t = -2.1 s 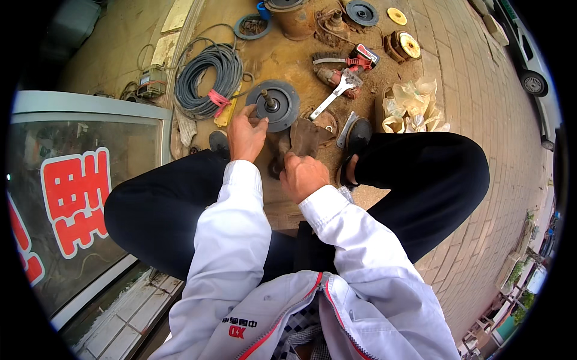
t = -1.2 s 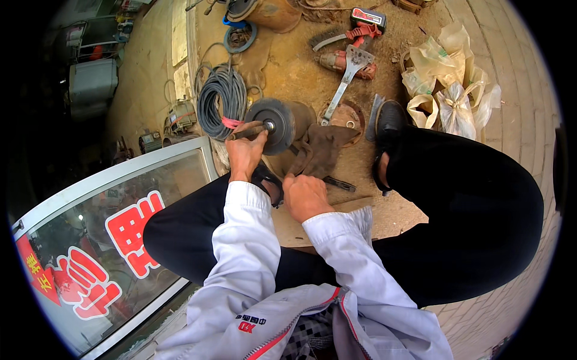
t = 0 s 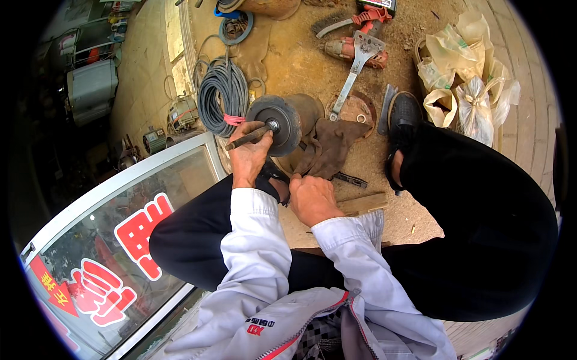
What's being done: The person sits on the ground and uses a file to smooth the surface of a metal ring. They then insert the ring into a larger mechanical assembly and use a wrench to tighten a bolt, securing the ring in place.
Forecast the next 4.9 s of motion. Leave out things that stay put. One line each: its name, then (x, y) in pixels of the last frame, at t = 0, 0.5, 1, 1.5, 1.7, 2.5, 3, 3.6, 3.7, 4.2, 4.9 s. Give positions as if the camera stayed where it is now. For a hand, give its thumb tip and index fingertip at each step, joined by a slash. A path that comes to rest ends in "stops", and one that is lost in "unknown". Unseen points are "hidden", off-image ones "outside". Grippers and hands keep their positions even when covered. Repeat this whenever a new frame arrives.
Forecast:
dirty brown rag: (330, 147) (332, 147) (330, 148) (316, 156) (298, 173) (323, 164) (326, 157) (317, 157) (320, 156) (318, 160) (312, 173)
left hand: (270, 134)/(265, 127) (270, 135)/(265, 124) (267, 135)/(262, 121) (290, 198)/(291, 177) (298, 190)/(295, 180) (331, 192)/(325, 183) (324, 174)/(321, 169) (291, 154)/(290, 149) (287, 150)/(287, 155) (307, 160)/(312, 150) (315, 170)/(324, 159)
right hand: (297, 190)/(300, 187) (288, 185)/(300, 187) (297, 189)/(299, 187) (290, 203)/(294, 193) (279, 228)/(277, 211) (214, 346)/(218, 340) (282, 95)/(295, 81) (263, 102)/(284, 90) (284, 88)/(307, 81) (318, 119)/(315, 96) (307, 167)/(306, 157)

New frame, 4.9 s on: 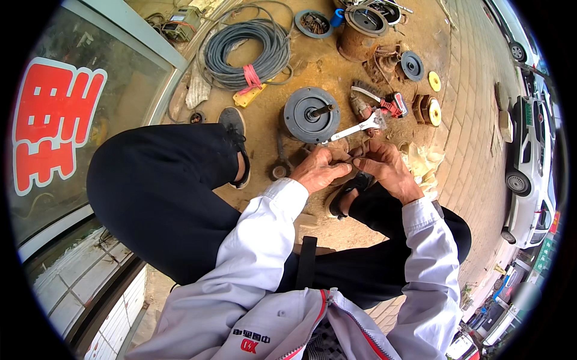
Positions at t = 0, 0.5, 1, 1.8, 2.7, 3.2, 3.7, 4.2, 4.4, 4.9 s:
dirty brown rag: (345, 169) (338, 157) (311, 155) (303, 157) (308, 157) (308, 159) (305, 156) (325, 157) stops
left hand: (350, 168)/(353, 166) (329, 147)/(329, 148) (296, 113)/(292, 108) (303, 112)/(298, 116) (305, 114)/(299, 120) (304, 115)/(297, 120) (299, 135)/(296, 137) (325, 164)/(322, 157) (324, 157)/(323, 153) (323, 157)/(318, 153)
right hand: (355, 163)/(354, 156) (345, 152)/(341, 151) (327, 124)/(324, 128) (319, 118)/(318, 123) (320, 119)/(318, 122) (320, 121)/(319, 124) (328, 130)/(322, 136) (347, 141)/(340, 145) (335, 154)/(331, 152) (337, 152)/(334, 151)

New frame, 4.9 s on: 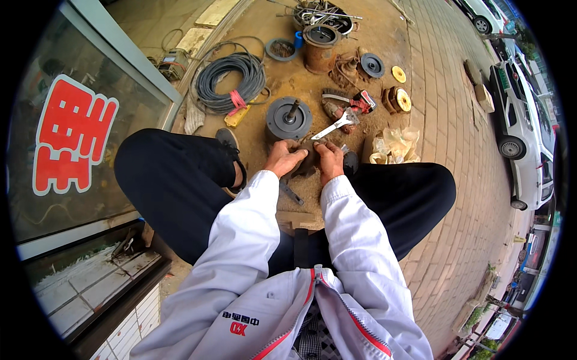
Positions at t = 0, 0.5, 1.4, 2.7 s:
dirty brown rag: (307, 159) (297, 162) stops
left hand: (303, 149)/(300, 149) (285, 97)/(275, 107) (277, 99)/(280, 114) (201, 82)/(190, 61)
right hand: (315, 145)/(313, 145) (307, 131)/(304, 137) (285, 114)/(286, 123) (405, 99)/(405, 93)

